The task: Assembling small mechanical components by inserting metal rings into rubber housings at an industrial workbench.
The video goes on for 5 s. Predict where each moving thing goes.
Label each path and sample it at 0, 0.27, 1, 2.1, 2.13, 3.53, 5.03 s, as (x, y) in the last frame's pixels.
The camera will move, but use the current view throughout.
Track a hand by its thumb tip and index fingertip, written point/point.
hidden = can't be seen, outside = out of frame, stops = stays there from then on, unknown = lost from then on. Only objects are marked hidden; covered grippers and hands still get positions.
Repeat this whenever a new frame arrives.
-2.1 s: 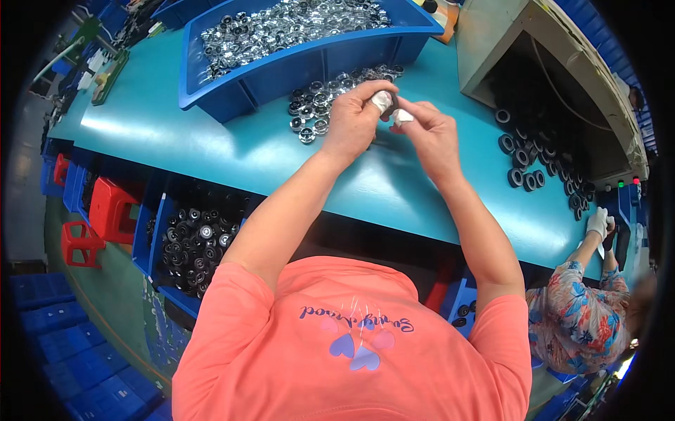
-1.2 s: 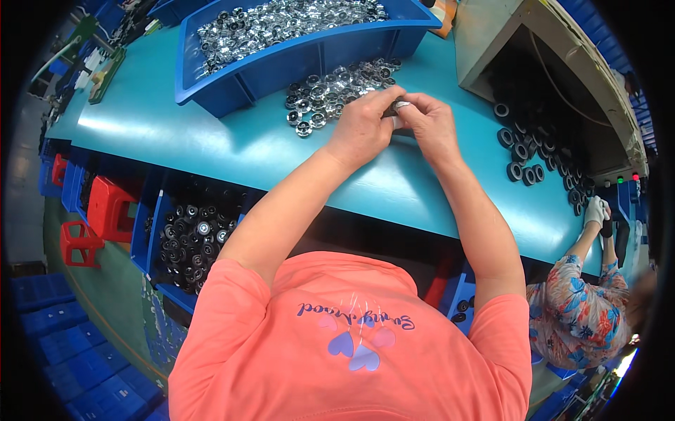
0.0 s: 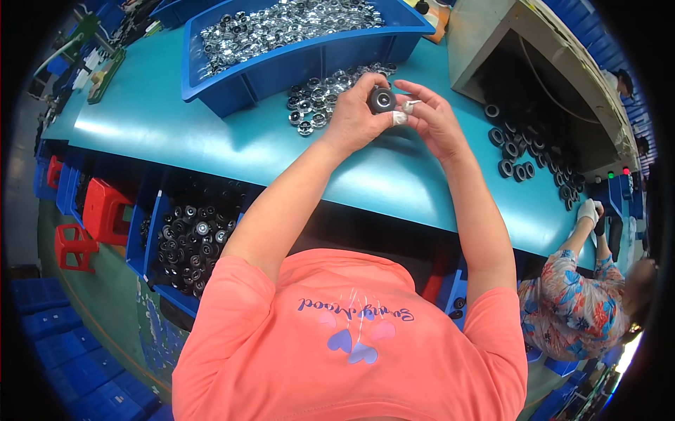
black rubber wheel with metal hub: (382, 100) (383, 107) (179, 241) hidden hidden hidden hidden
shiny metal hub: hidden hidden hidden hidden hidden (402, 94) (375, 101)
left hand: (406, 116)/(389, 91) (407, 122)/(383, 99) (181, 242)/(178, 227) (356, 75)/(382, 71) (356, 75)/(380, 71) (353, 80)/(373, 82) (377, 99)/(384, 92)
right hand: (408, 103)/(397, 86) (447, 103)/(439, 89) (488, 117)/(497, 101) (387, 114)/(387, 94) (387, 114)/(388, 94) (402, 106)/(401, 82) (387, 113)/(382, 95)

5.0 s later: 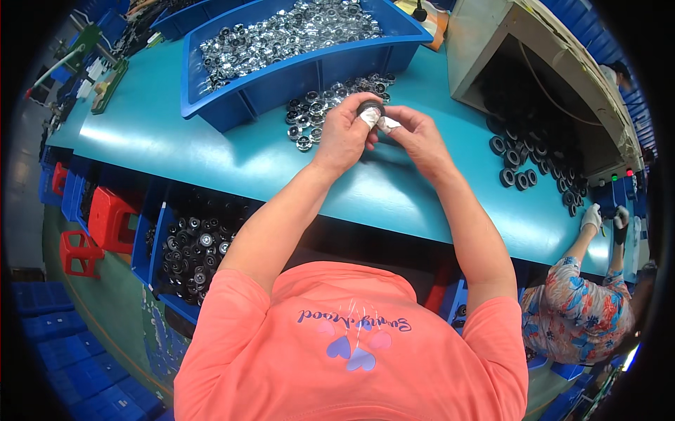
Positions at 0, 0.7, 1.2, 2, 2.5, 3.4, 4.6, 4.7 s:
black rubber ring: (506, 178) (506, 178) (506, 178) (506, 178) (506, 178) (381, 88) (377, 92) (378, 92)
left hand: (374, 113)/(382, 104) (372, 108)/(379, 100) (382, 116)/(383, 95) (382, 141)/(368, 109) (187, 262)/(178, 242) (364, 71)/(392, 71) (367, 82)/(384, 74) (367, 81)/(385, 73)
right hand: (384, 126)/(380, 108) (383, 131)/(375, 108) (393, 123)/(383, 103) (404, 119)/(396, 107) (507, 191)/(521, 183) (376, 127)/(384, 111) (407, 99)/(410, 79) (407, 100)/(410, 79)

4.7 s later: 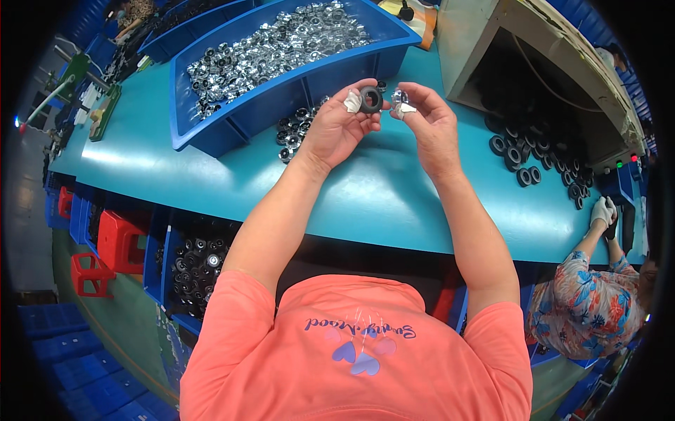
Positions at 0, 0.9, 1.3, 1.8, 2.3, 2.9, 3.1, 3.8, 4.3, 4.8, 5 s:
shiny metal hub: (400, 99) (396, 98) (391, 106) (388, 102) (381, 113) (375, 110) (380, 109) (373, 108) stops
left hand: (355, 95)/(373, 83) (371, 105)/(374, 86) (380, 116)/(370, 92) (367, 103)/(378, 92) (379, 108)/(387, 98) (377, 106)/(384, 95) (382, 107)/(388, 93) (375, 103)/(382, 96) (371, 109)/(379, 99) (376, 103)/(383, 94) (376, 107)/(381, 97)
right hand: (398, 110)/(400, 87) (400, 110)/(397, 88) (394, 114)/(389, 96) (389, 113)/(389, 92) (387, 122)/(385, 100) (388, 123)/(381, 100) (389, 120)/(383, 99) (381, 112)/(378, 99) (383, 126)/(378, 105) (387, 113)/(381, 99) (385, 118)/(379, 103)

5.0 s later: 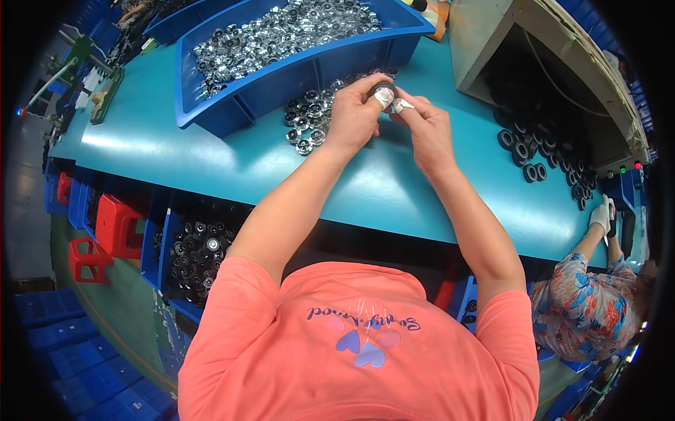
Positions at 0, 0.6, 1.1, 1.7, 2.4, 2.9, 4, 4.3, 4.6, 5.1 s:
black rubber ring: (384, 94) (385, 91) (383, 92) (392, 101) (395, 107) (393, 103) (393, 96) (395, 94) (393, 96) (382, 104)
shiny metal hub: (384, 95) (385, 92) (382, 93) (394, 100) (397, 105) (398, 102) (395, 96) (397, 94) (394, 96) (384, 104)
left hand: (389, 92)/(394, 84) (387, 92)/(394, 83) (386, 92)/(394, 81) (400, 116)/(401, 85) (392, 116)/(400, 91) (402, 122)/(402, 93) (396, 113)/(398, 85) (397, 105)/(402, 87) (387, 95)/(397, 85) (387, 126)/(376, 89)
right hand: (398, 104)/(392, 89) (400, 104)/(395, 86) (397, 105)/(394, 88) (397, 104)/(396, 91) (395, 109)/(393, 95) (399, 101)/(394, 97) (409, 100)/(399, 87) (408, 99)/(400, 86) (406, 99)/(397, 86) (441, 89)/(434, 81)

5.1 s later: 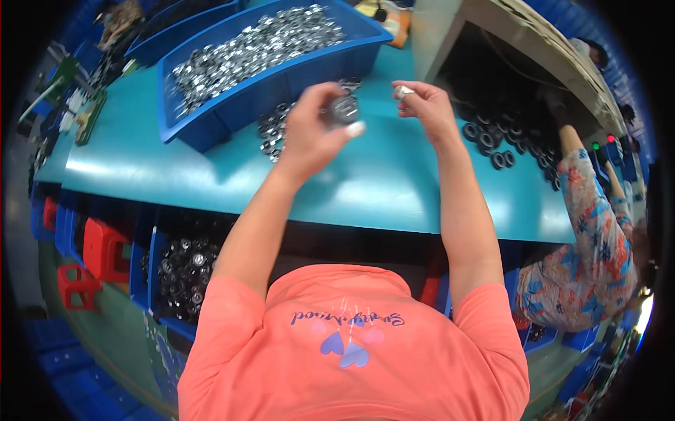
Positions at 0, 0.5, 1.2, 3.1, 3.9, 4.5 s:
black rubber ring: hidden hidden (362, 104) (339, 100) (340, 107) (335, 106)
shiny metal hub: hidden hidden hidden (350, 101) (346, 109) (336, 107)
left hand: (350, 130)/(337, 97) (165, 280)/(149, 258) (371, 123)/(367, 88) (345, 115)/(351, 84) (347, 108)/(356, 96) (340, 105)/(347, 94)
right hand: (401, 92)/(394, 85) (450, 83)/(447, 65) (374, 99)/(365, 94) (359, 109)/(353, 89) (352, 117)/(346, 98) (350, 117)/(342, 100)

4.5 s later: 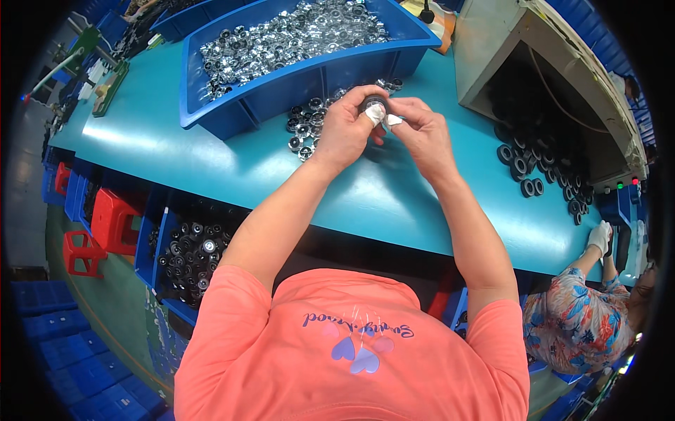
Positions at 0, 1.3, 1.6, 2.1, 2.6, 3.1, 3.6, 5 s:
black rubber ring: (374, 108) (386, 106) (388, 112) (389, 114) (379, 110) (385, 108) (388, 116) (383, 106)
shiny metal hub: (376, 111) (387, 107) (391, 112) (392, 114) (380, 112) (388, 108) (392, 114) (385, 106)
left hand: (380, 109)/(388, 98) (389, 125)/(392, 91) (389, 130)/(396, 100) (388, 129)/(396, 102) (383, 112)/(384, 101) (392, 125)/(396, 93) (391, 130)/(401, 103) (396, 125)/(396, 96)
right hand: (390, 123)/(383, 103) (396, 112)/(390, 98) (393, 113)/(389, 104) (394, 114)/(387, 110) (393, 120)/(389, 104) (397, 111)/(389, 99) (395, 114)/(387, 105) (400, 110)/(388, 97)

